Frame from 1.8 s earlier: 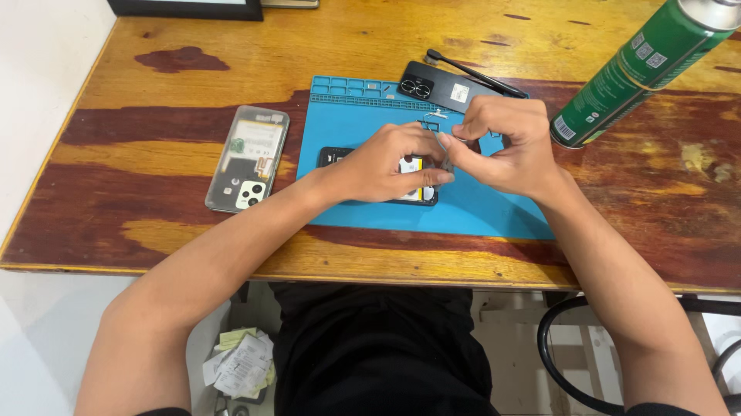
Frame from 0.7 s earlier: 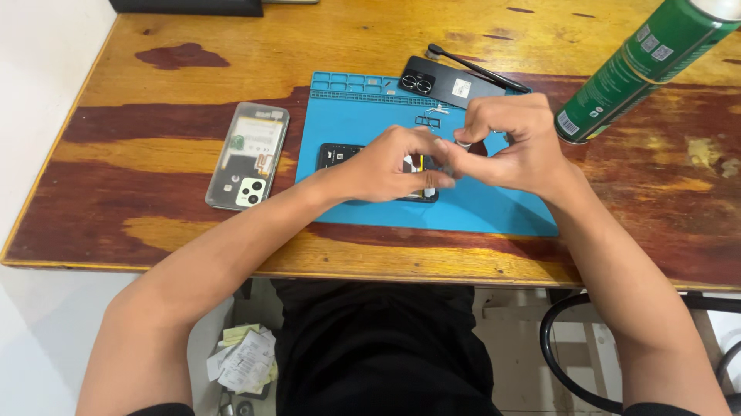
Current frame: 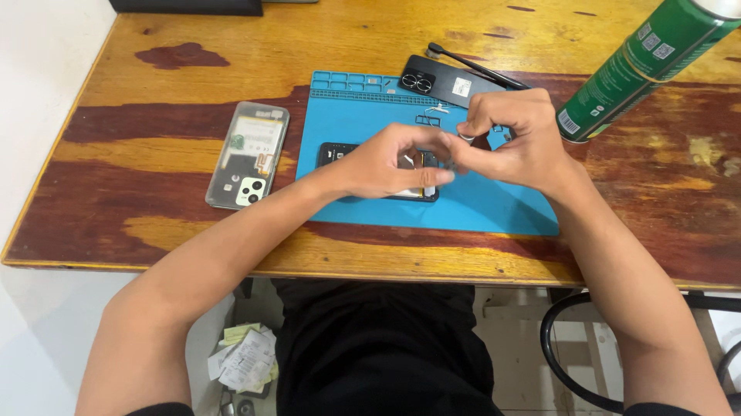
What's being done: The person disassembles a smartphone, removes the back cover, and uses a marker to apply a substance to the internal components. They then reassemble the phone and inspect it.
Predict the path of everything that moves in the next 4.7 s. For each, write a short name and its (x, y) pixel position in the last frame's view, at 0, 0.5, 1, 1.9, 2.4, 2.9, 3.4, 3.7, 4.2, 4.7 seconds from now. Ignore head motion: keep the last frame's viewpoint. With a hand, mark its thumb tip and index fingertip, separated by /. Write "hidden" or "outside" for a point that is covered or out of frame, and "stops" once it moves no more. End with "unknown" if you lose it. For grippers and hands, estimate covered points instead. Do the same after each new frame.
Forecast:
gray precision screwdriver: (452, 155) (451, 157) (450, 160) (449, 164) (448, 157) (447, 158) (443, 161) (438, 161) stops
left hand: (447, 182)/(456, 165) (442, 180)/(455, 123) (434, 197)/(460, 115) (432, 191)/(445, 154) (435, 172)/(445, 164) (437, 172)/(445, 167) (432, 166)/(438, 176) (426, 153)/(440, 160) (429, 163)/(409, 167) (432, 161)/(409, 157)
right hand: (450, 136)/(484, 141) (450, 135)/(484, 140) (449, 139)/(482, 144) (446, 139)/(484, 145) (449, 129)/(477, 136) (443, 132)/(475, 139) (436, 134)/(471, 141) (436, 143)/(465, 149) (436, 142)/(469, 147) (438, 150)/(466, 150)

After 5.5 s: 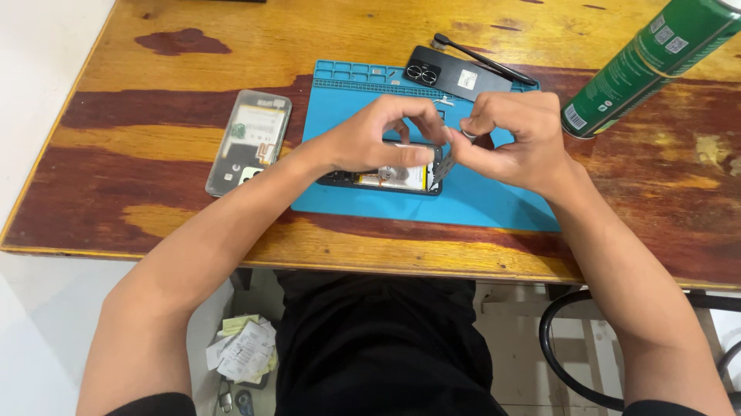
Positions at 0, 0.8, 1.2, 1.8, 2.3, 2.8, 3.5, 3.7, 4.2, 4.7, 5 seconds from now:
opened black smartphone: (381, 169) (385, 167) (432, 176) stops
gray precision screwdriver: (448, 162) (476, 136) (472, 129) (431, 153) (429, 155) (427, 159) (419, 156) (420, 155) (420, 163) stops
left hand: (427, 162)/(430, 148) (383, 197)/(403, 136) (441, 207)/(450, 125) (426, 171)/(428, 168) (423, 172)/(428, 166) (420, 173)/(430, 165) (417, 192)/(426, 160) (416, 186)/(418, 166) (400, 195)/(427, 157) (408, 177)/(393, 147) (416, 169)/(385, 149)
right hand: (450, 132)/(482, 135) (487, 94)/(515, 111) (491, 90)/(519, 104) (435, 132)/(456, 131) (432, 134)/(453, 133) (426, 143)/(449, 139) (417, 157)/(432, 148) (421, 155)/(437, 143) (423, 146)/(441, 140) stops

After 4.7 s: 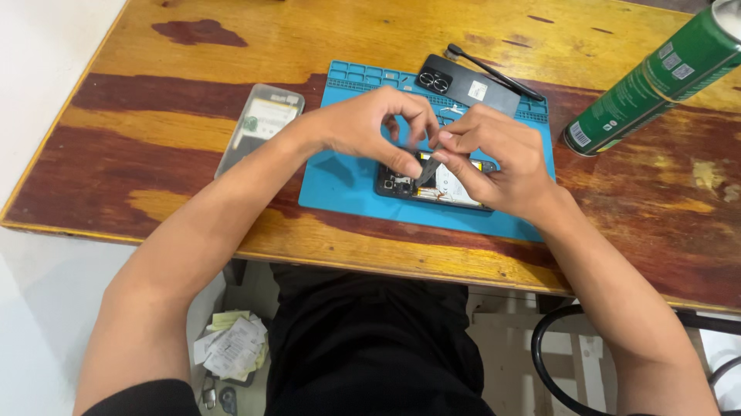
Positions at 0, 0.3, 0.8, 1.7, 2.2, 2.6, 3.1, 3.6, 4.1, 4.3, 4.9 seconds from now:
gray precision screwdriver: (431, 166) (431, 168) (424, 152) (406, 159) (401, 143) (400, 145) (395, 153) (397, 152) (396, 154) (395, 151) (440, 115)
left hand: (417, 180)/(404, 150) (426, 173)/(396, 151) (425, 137)/(412, 145) (407, 130)/(408, 155) (392, 173)/(406, 165) (394, 169)/(388, 158) (386, 160)/(396, 156) (409, 130)/(397, 143) (406, 148)/(379, 136) (408, 163)/(363, 128) (406, 95)/(383, 128)
right hand: (436, 154)/(451, 148) (438, 154)/(455, 147) (445, 138)/(457, 136) (419, 153)/(422, 139) (418, 158)/(406, 123) (418, 159)/(407, 124) (416, 164)/(403, 129) (416, 163)/(407, 125) (416, 162)/(408, 127) (413, 168)/(407, 129) (448, 115)/(464, 82)

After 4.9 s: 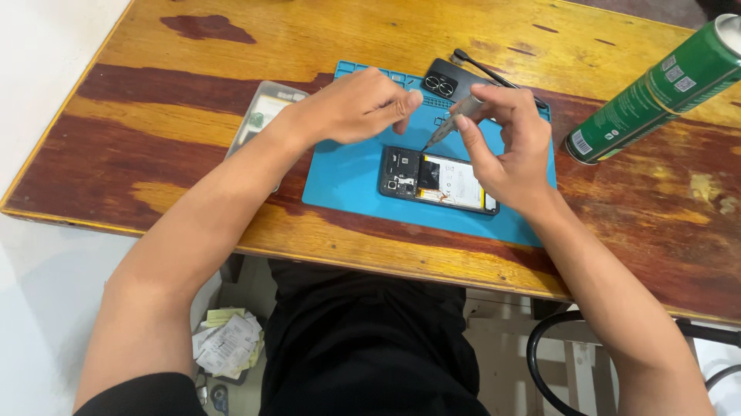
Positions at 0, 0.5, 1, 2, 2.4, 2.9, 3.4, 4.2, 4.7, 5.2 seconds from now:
gray precision screwdriver: (452, 121) (441, 125) (440, 124) (434, 119) (434, 118) (437, 115) (434, 122) stops
left hand: (419, 101)/(392, 132) (422, 104)/(391, 137) (424, 112)/(398, 139) (432, 142)/(443, 133) (435, 152)/(434, 127) (429, 150)/(432, 87) (432, 144)/(442, 73) (435, 98)/(424, 117) stops
right hand: (459, 122)/(477, 90) (447, 124)/(456, 95) (442, 125)/(455, 98) (451, 116)/(446, 87) (451, 118)/(447, 86) (452, 117)/(446, 88) (439, 133)/(444, 104) (437, 126)/(450, 101) (440, 124)/(451, 98) (440, 121)/(448, 92)

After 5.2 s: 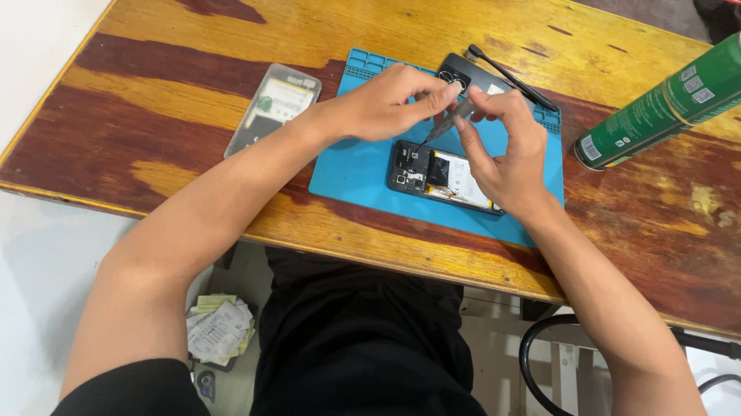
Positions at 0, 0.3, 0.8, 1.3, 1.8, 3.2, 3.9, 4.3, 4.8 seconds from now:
opened black smartphone: (446, 177) (446, 177) (446, 177) (446, 177) (446, 177) (464, 178) (462, 153) (476, 129) (478, 130)
gray precision screwdriver: (449, 120) (448, 108) (450, 107) (442, 113) (449, 107) (557, 44) (525, 119) (533, 132) (540, 134)
left hand: (456, 95)/(444, 116) (453, 127)/(449, 115) (452, 126)/(456, 74) (453, 121)/(450, 85) (453, 123)/(457, 82) (415, 220)/(427, 147) (420, 178)/(434, 117) (437, 153)/(462, 90) (470, 106)/(468, 95)
right hand: (458, 121)/(471, 92) (463, 120)/(463, 81) (470, 120)/(465, 84) (460, 129)/(457, 89) (466, 128)/(465, 88) (555, 37)/(583, 2) (502, 157)/(510, 119) (502, 175)/(519, 117) (511, 149)/(525, 129)

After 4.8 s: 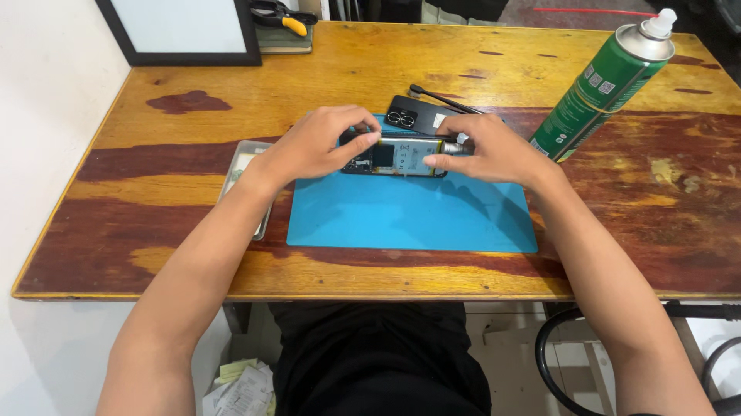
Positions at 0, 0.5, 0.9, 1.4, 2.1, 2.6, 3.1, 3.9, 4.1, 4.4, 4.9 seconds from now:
opened black smartphone: (394, 156) (401, 177) (398, 189) (397, 167) (389, 147) (394, 137) (385, 133) (387, 161) (384, 166) (393, 164) (392, 157)
gray precision screwdriver: (452, 147) (462, 159) (448, 168) (456, 147) (465, 140) (467, 128) (468, 116) (451, 146) (461, 142) (459, 135) (470, 120)
left hand: (377, 140)/(376, 131) (369, 186)/(367, 167) (362, 213)/(374, 175) (369, 198)/(369, 145) (377, 163)/(372, 73) (372, 111)/(347, 151) (347, 94)/(370, 139) (364, 184)/(367, 147) (377, 194)/(364, 147) (387, 197)/(378, 138) (382, 192)/(374, 129)
right hand: (428, 165)/(441, 145) (449, 189)/(447, 178) (446, 216)/(434, 166) (449, 196)/(438, 141) (444, 177)/(434, 143) (454, 105)/(450, 122) (452, 123)/(445, 128) (442, 170)/(429, 145) (446, 171)/(434, 137) (429, 157)/(456, 151) (440, 125)/(470, 148)

